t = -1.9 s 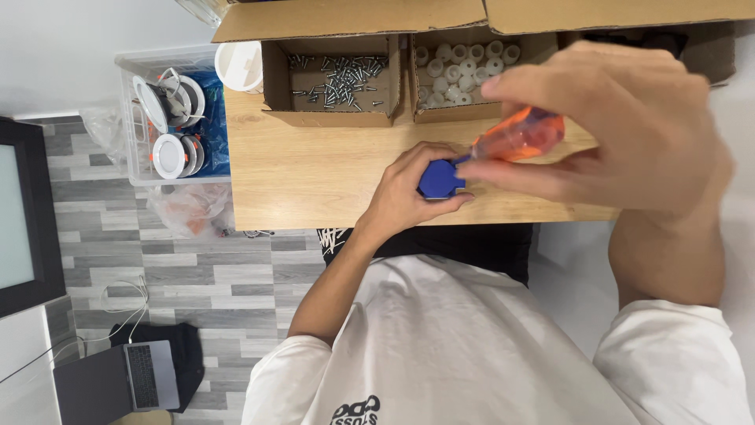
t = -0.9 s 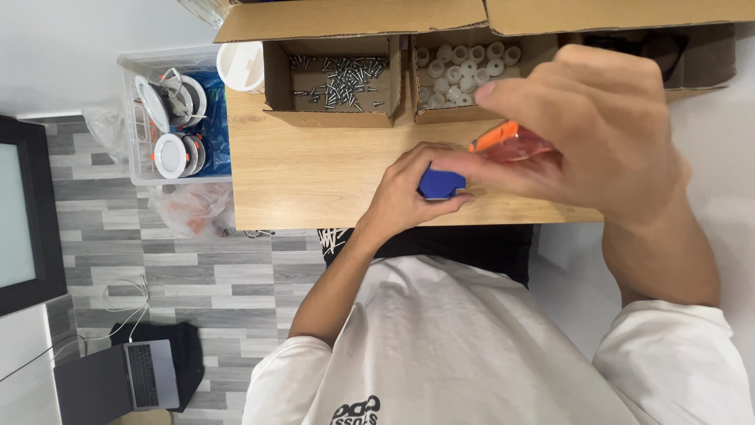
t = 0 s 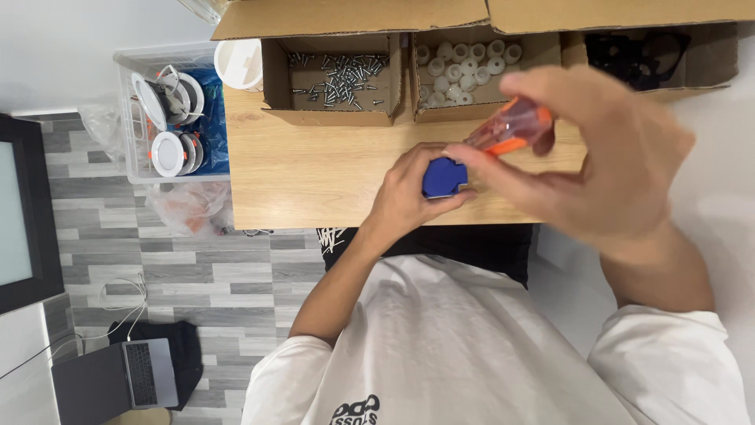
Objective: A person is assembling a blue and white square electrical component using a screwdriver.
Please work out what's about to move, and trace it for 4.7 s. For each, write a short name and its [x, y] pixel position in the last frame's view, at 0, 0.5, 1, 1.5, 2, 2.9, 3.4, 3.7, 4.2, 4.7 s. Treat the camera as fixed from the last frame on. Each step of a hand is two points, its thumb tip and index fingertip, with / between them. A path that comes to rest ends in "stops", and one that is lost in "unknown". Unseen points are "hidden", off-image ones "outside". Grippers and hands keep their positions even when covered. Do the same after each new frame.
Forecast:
orange-handled screwdriver: [505, 130] [554, 138] [419, 63] [412, 61] [482, 79] [564, 136] [563, 143] [564, 147] [559, 159] [561, 159]
small silver screw: hidden hidden hidden hidden [363, 72] [373, 134] [378, 144] [382, 151] [386, 160] [389, 159]
left hand: [474, 195]/[449, 153] [475, 194]/[448, 156] [474, 193]/[450, 157] [474, 194]/[450, 157] [462, 189]/[439, 143] [378, 139]/[375, 127] [388, 147]/[385, 133] [387, 151]/[385, 143] [391, 161]/[391, 155] [388, 160]/[388, 156]
right hand: [446, 143]/[510, 83] [493, 135]/[542, 113] [412, 75]/[440, 44] [406, 72]/[429, 38] [476, 90]/[535, 69] [592, 149]/[668, 118] [591, 155]/[667, 125] [593, 156]/[668, 128] [577, 166]/[647, 148] [579, 169]/[651, 149]

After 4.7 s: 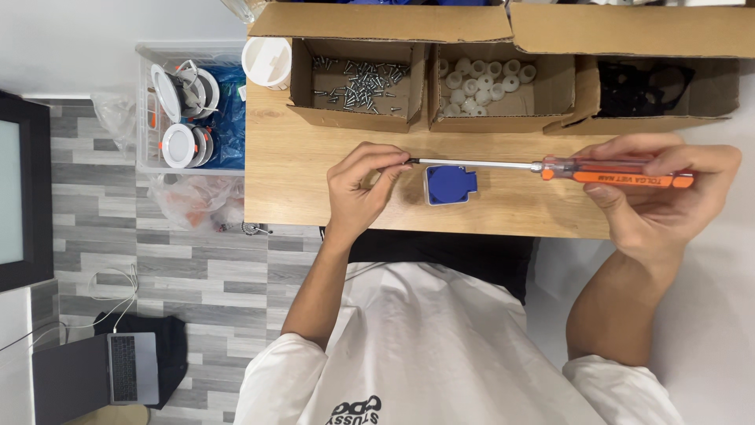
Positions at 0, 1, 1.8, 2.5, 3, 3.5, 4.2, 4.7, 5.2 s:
orange-handled screwdriver: [574, 171] [639, 175] [566, 178] [566, 166] [564, 174] [547, 172] [555, 198] [553, 185] [554, 180]
blue and white square electrical component: [449, 185] [452, 190] [453, 200] [452, 202] stops
small silver screw: [408, 161] [457, 194] [480, 184] [476, 185] [480, 185] [479, 187] stops
left hand: [406, 163]/[406, 158] [466, 212]/[463, 173] [480, 229]/[472, 174] [480, 232]/[469, 178] [481, 231]/[476, 185] stops
right hand: [592, 182]/[661, 166] [688, 183]/[661, 150] [577, 193]/[609, 126] [483, 164]/[570, 116] [572, 194]/[551, 143] [476, 178]/[537, 127] [582, 205]/[554, 163] [493, 213]/[565, 138] [546, 201]/[549, 140]

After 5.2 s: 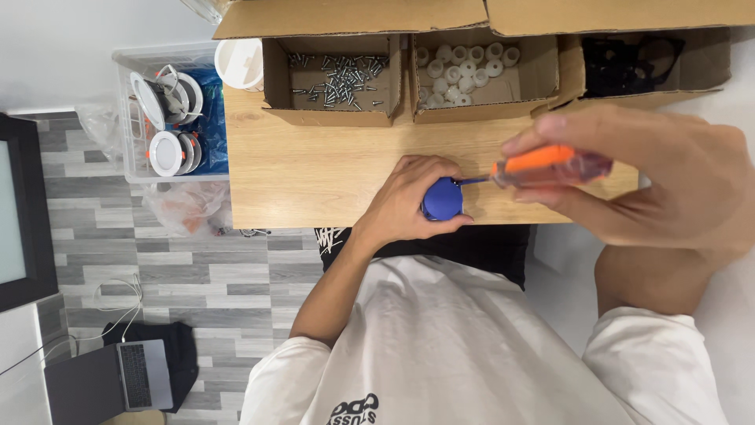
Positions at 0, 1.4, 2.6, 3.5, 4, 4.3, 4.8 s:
orange-handled screwdriver: [538, 169] [528, 163] [530, 194] [522, 181] [504, 177] [573, 158] [390, 64]
small silver screw: [457, 182] [455, 182] [446, 184] [445, 184] [429, 178] [447, 178] [449, 173]
left hand: [470, 225]/[460, 179] [470, 225]/[460, 179] [469, 226]/[459, 180] [469, 225]/[458, 178] [471, 212]/[448, 171] [471, 214]/[451, 169] [470, 216]/[443, 163]
right hand: [532, 191]/[529, 127] [537, 177]/[519, 122] [546, 200]/[510, 164] [559, 180]/[512, 161] [482, 187]/[532, 126] [579, 169]/[596, 139] [393, 76]/[411, 37]

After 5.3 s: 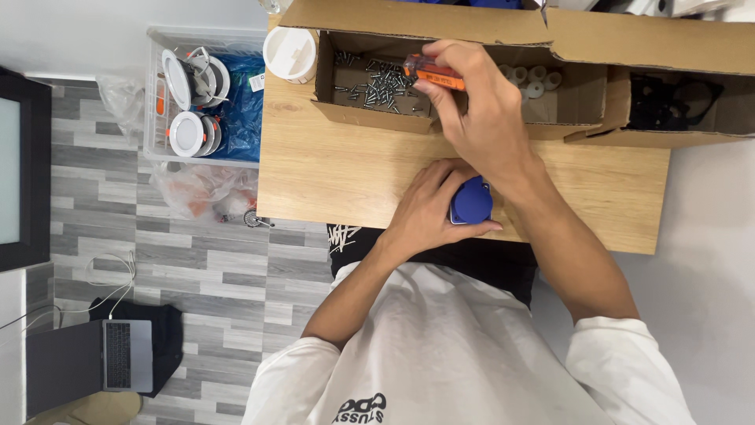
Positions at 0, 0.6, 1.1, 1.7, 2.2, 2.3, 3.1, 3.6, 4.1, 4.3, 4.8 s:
orange-handled screwdriver: [427, 71] [520, 109] [584, 137] [588, 183] [601, 193] [600, 195] [664, 221] [631, 209] [599, 201] [596, 208] [601, 219]
blue and white square electrical component: [471, 201] [472, 199] [472, 203] [472, 203] [472, 203] [472, 203] [470, 208] [471, 211] [473, 215] stops
small silver screw: [485, 185] [457, 191] [457, 192] [457, 192] [457, 192] [457, 192] hidden hidden hidden hidden hidden
small silver screw: hidden [391, 76] [409, 98] [421, 158] [424, 165] [425, 166] [504, 217] [508, 208] [509, 207] [511, 207] [516, 205]
left hand: [499, 228]/[479, 173] [482, 218]/[468, 163] [409, 163]/[396, 139] [423, 162]/[424, 146] [424, 166]/[424, 156] [422, 168]/[424, 159] [460, 228]/[493, 209] [487, 234]/[492, 198] [494, 249]/[497, 203] stops
right hand: [421, 78]/[438, 59] [518, 117]/[570, 103] [607, 153]/[671, 138] [624, 197]/[675, 177] [628, 209]/[690, 192] [624, 206]/[687, 199] [692, 233]/[678, 190] [620, 240]/[725, 171] [539, 206]/[633, 154] [528, 210]/[620, 160] [610, 235]/[620, 193]

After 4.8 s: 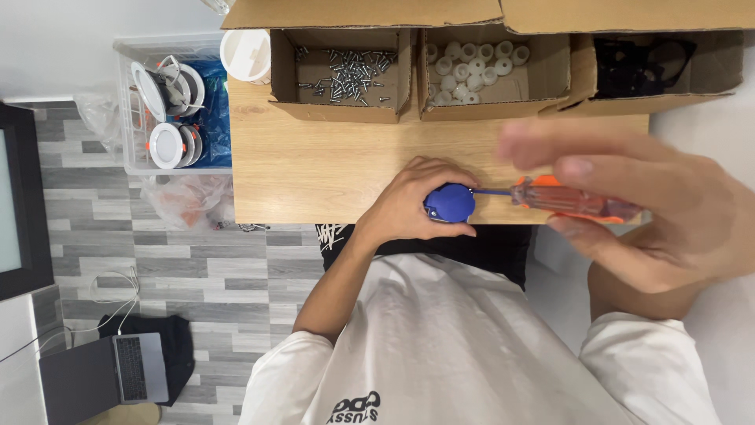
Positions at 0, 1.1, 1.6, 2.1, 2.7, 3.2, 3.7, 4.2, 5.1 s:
orange-handled screwdriver: [557, 197] [560, 204] [549, 183] [562, 199] [546, 190] [548, 193] [544, 189] [547, 191] [557, 191]
right hand: [572, 212]/[566, 169] [588, 216]/[575, 196] [492, 205]/[567, 133] [577, 200]/[566, 172] [468, 204]/[550, 147] [551, 206]/[529, 164] [474, 207]/[546, 149] [546, 212]/[536, 168] [530, 219]/[541, 155]

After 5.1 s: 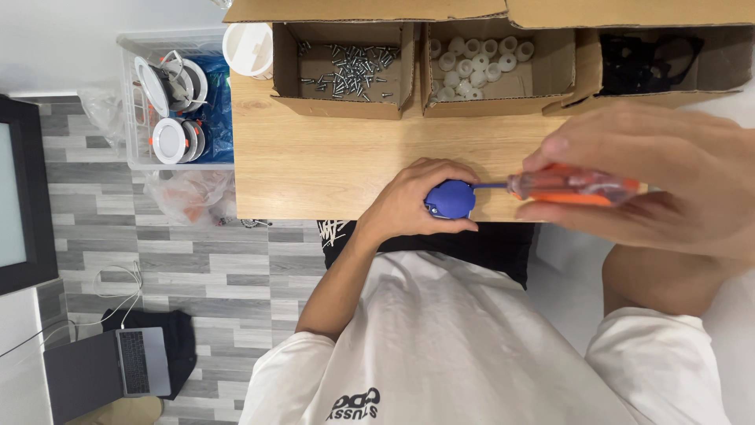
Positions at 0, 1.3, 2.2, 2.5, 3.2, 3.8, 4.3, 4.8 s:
orange-handled screwdriver: [559, 185] [527, 173] [523, 154] [573, 152] [428, 67] [415, 66] [509, 74] [571, 158]
blue and white square electrical component: [449, 199] [448, 195] [444, 183] [443, 184] [439, 183] [440, 182] [435, 180] [434, 185]
small silver screw: [472, 185] [468, 176] [452, 163] [455, 163] hidden hidden hidden hidden
small silver screw: hidden hidden hidden hidden hidden hidden [348, 51] [384, 135]
left hand: [475, 233]/[472, 185] [478, 220]/[469, 174] [475, 196]/[455, 157] [474, 196]/[450, 163] [475, 193]/[449, 159] [474, 194]/[449, 160] [462, 198]/[438, 149] [395, 153]/[376, 119]
right hand: [532, 215]/[544, 149] [489, 177]/[528, 129] [511, 167]/[538, 112] [539, 165]/[538, 138] [424, 80]/[448, 49] [412, 77]/[429, 53] [528, 87]/[595, 62] [609, 178]/[672, 157]

